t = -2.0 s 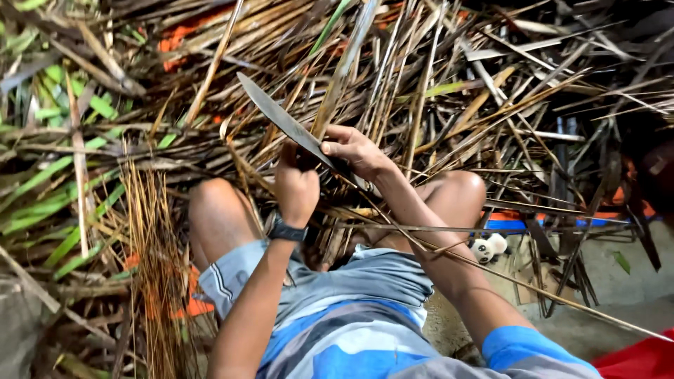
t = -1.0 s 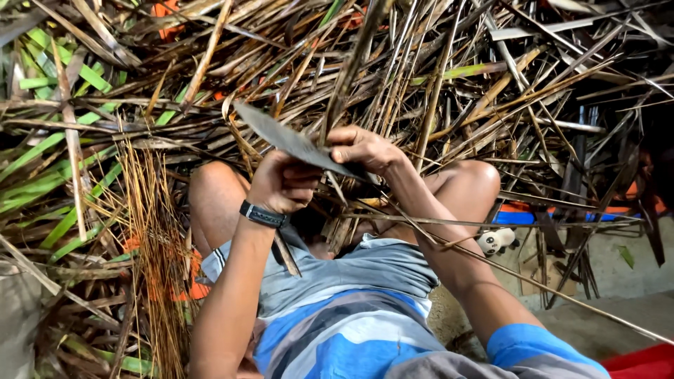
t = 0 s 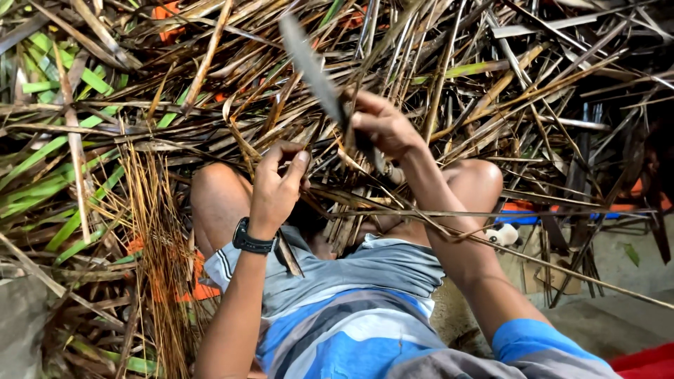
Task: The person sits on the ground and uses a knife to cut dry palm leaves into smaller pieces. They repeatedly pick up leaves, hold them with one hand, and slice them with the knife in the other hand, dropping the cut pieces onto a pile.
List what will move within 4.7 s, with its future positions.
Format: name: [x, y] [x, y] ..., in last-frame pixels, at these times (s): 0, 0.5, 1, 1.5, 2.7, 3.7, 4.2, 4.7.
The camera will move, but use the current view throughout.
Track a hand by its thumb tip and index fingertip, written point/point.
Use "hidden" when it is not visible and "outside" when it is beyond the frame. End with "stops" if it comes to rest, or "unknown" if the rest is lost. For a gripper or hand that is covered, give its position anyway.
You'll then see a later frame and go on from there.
large knife: [326, 95] [321, 104] [397, 69] [406, 70] [449, 74] [302, 120] [296, 136] [347, 81]
dry palm leaf with thin midrib: [363, 68] [355, 83] [379, 112] [371, 129] [419, 225] [301, 91] [288, 102] [317, 120]
long thin palm leaf strip: [490, 245] [498, 245] [510, 231] [507, 227] [501, 223] [484, 250] [479, 248] [493, 230]
left hand: [302, 151]/[308, 152] [298, 158]/[309, 166] [273, 194]/[282, 203] [220, 220]/[226, 229] [26, 289]/[17, 270] [278, 130]/[287, 118] [295, 145]/[300, 142] [294, 145]/[305, 148]
right hand: [351, 123]/[337, 94] [348, 131]/[337, 100] [401, 89]/[404, 55] [409, 83]/[415, 50] [453, 70]/[467, 41] [320, 132]/[310, 101] [322, 144]/[306, 116] [353, 100]/[346, 69]

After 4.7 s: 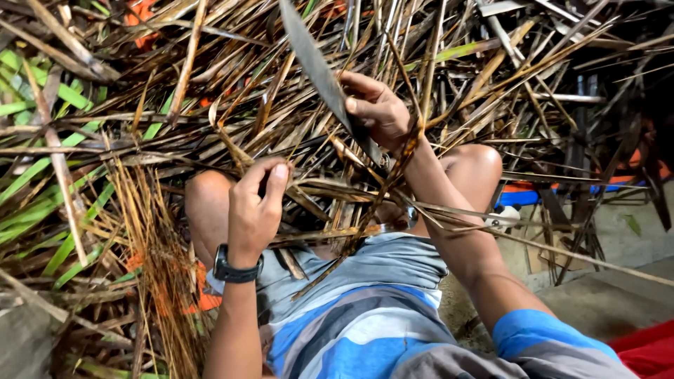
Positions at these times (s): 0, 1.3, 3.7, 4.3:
large knife: [329, 86] [398, 49] [436, 50] [325, 100]
dry palm leaf with thin midrib: [300, 132] [275, 165] hidden [279, 182]
long thin palm leaf strip: [495, 234] [508, 212] [509, 210] [505, 248]
left hand: [277, 162]/[290, 162] [194, 244]/[208, 247] unknown
right hand: [337, 106]/[326, 73] [406, 62]/[402, 30] [431, 58]/[439, 21] [344, 116]/[322, 85]

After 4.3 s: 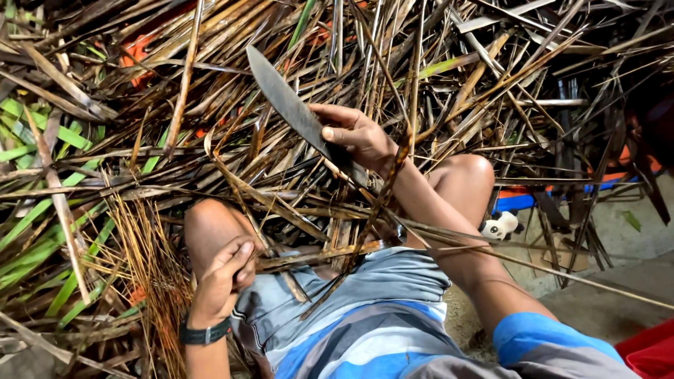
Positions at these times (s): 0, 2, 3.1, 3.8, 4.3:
large knife: [305, 124] [409, 57] [289, 122] [311, 116] [273, 161]
dry palm leaf with thin midrib: [269, 205] hidden [307, 172] [292, 166] [276, 183]
long thin palm leaf strip: [490, 253] [497, 233] [456, 248] [469, 252] [450, 271]
right hand: [324, 138]/[302, 111] [406, 74]/[416, 40] [304, 135]/[289, 113] [321, 132]/[309, 107] [286, 170]/[275, 151]

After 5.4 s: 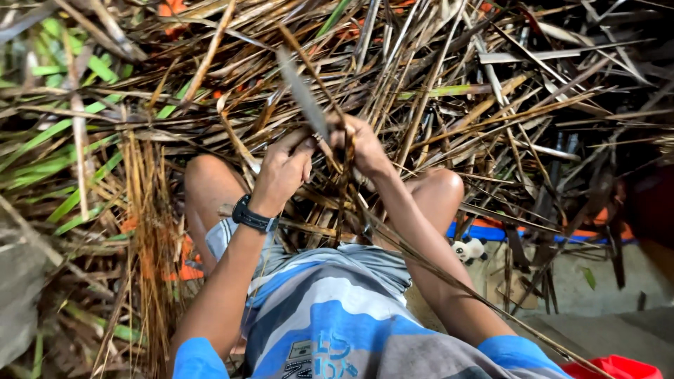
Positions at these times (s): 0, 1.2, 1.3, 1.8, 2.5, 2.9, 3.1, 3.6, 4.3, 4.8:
large knife: [313, 112] [264, 145] [282, 113] [287, 140] [276, 162] [309, 113] [301, 133] [368, 70] [348, 90] [382, 85]
dry palm leaf with thin midrib: [290, 184] [258, 236] [253, 247] [267, 246] [278, 257] [284, 237] [292, 221] [290, 201] [265, 220] [203, 248]
long thin palm leaf strip: [448, 279] [433, 277] [442, 274] [442, 289] [443, 288] [463, 269] [465, 275] [486, 221] [466, 236] [465, 239]
left hand: [307, 148]/[320, 141] [269, 183]/[276, 193] [273, 170]/[281, 155] [291, 171]/[297, 173] [292, 185]/[291, 201] [301, 171]/[308, 153] [308, 167]/[313, 162] [312, 157]/[319, 138] [308, 159]/[318, 138] [245, 178]/[250, 161]
right hand: [326, 139]/[323, 129] [287, 160]/[285, 153] [302, 135]/[300, 133] [306, 155]/[306, 152] [317, 155]/[318, 171] [340, 122]/[337, 143] [333, 135]/[330, 156] [377, 98]/[375, 109] [366, 102]/[364, 124] [387, 100]/[373, 124]

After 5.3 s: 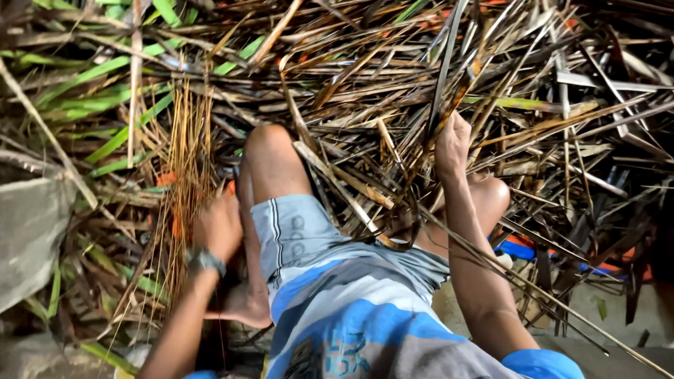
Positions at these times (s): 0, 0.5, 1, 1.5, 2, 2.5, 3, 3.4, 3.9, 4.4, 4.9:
large knife: [442, 84] [419, 84] [400, 85] [463, 76] [541, 80] outside [633, 59] [554, 69] [532, 51] [563, 53] [532, 47]
long thin palm leaf strip: [505, 272] [507, 283] [522, 306] [534, 296] [519, 257] hidden hidden hidden hidden hidden hidden
left hand: [227, 199]/[216, 192] [250, 281]/[243, 268] [300, 180]/[297, 168] [360, 146]/[364, 134] [458, 258]/[458, 228] [385, 95]/[378, 95] [436, 154]/[438, 121] outside outside outside outside
right hand: [449, 111]/[431, 129] [436, 109]/[426, 130] [411, 134]/[417, 129] [442, 130]/[451, 119] [509, 101]/[514, 100] outside [560, 87]/[573, 76] [515, 88]/[512, 92] [495, 72]/[490, 79] [521, 62]/[505, 67] [496, 72]/[485, 77]

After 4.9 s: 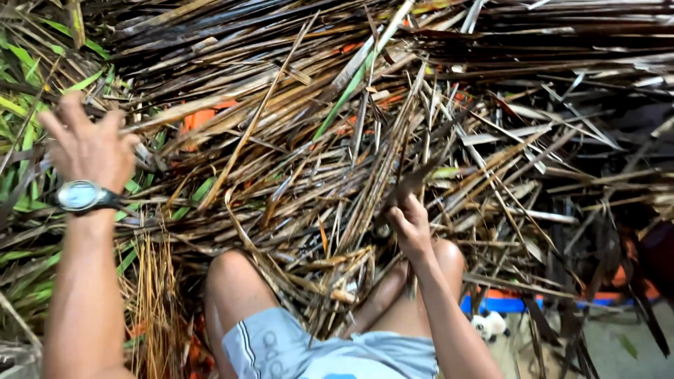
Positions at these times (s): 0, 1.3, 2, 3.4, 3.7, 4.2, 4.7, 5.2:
large knife: [416, 179] [355, 214] [313, 258] [327, 174] [365, 163] [329, 222] [337, 215] [335, 241]
yellow-brown dry palm leaf: [226, 98] [441, 108] [403, 124] [346, 167] [372, 175] [383, 169] [381, 172] [380, 175]
left hand: [132, 137]/[114, 126] [333, 261]/[344, 277] [339, 248]/[339, 240] [312, 249]/[324, 263] [310, 260]/[316, 267] [319, 245]/[327, 230] [324, 245]/[329, 235] [327, 240]/[323, 246]
right hand: [394, 208]/[391, 207] [359, 224]/[368, 233] [329, 257]/[330, 245] [342, 196]/[340, 193] [374, 178]/[368, 175] [342, 234]/[336, 212] [350, 226]/[343, 206] [348, 240]/[338, 217]

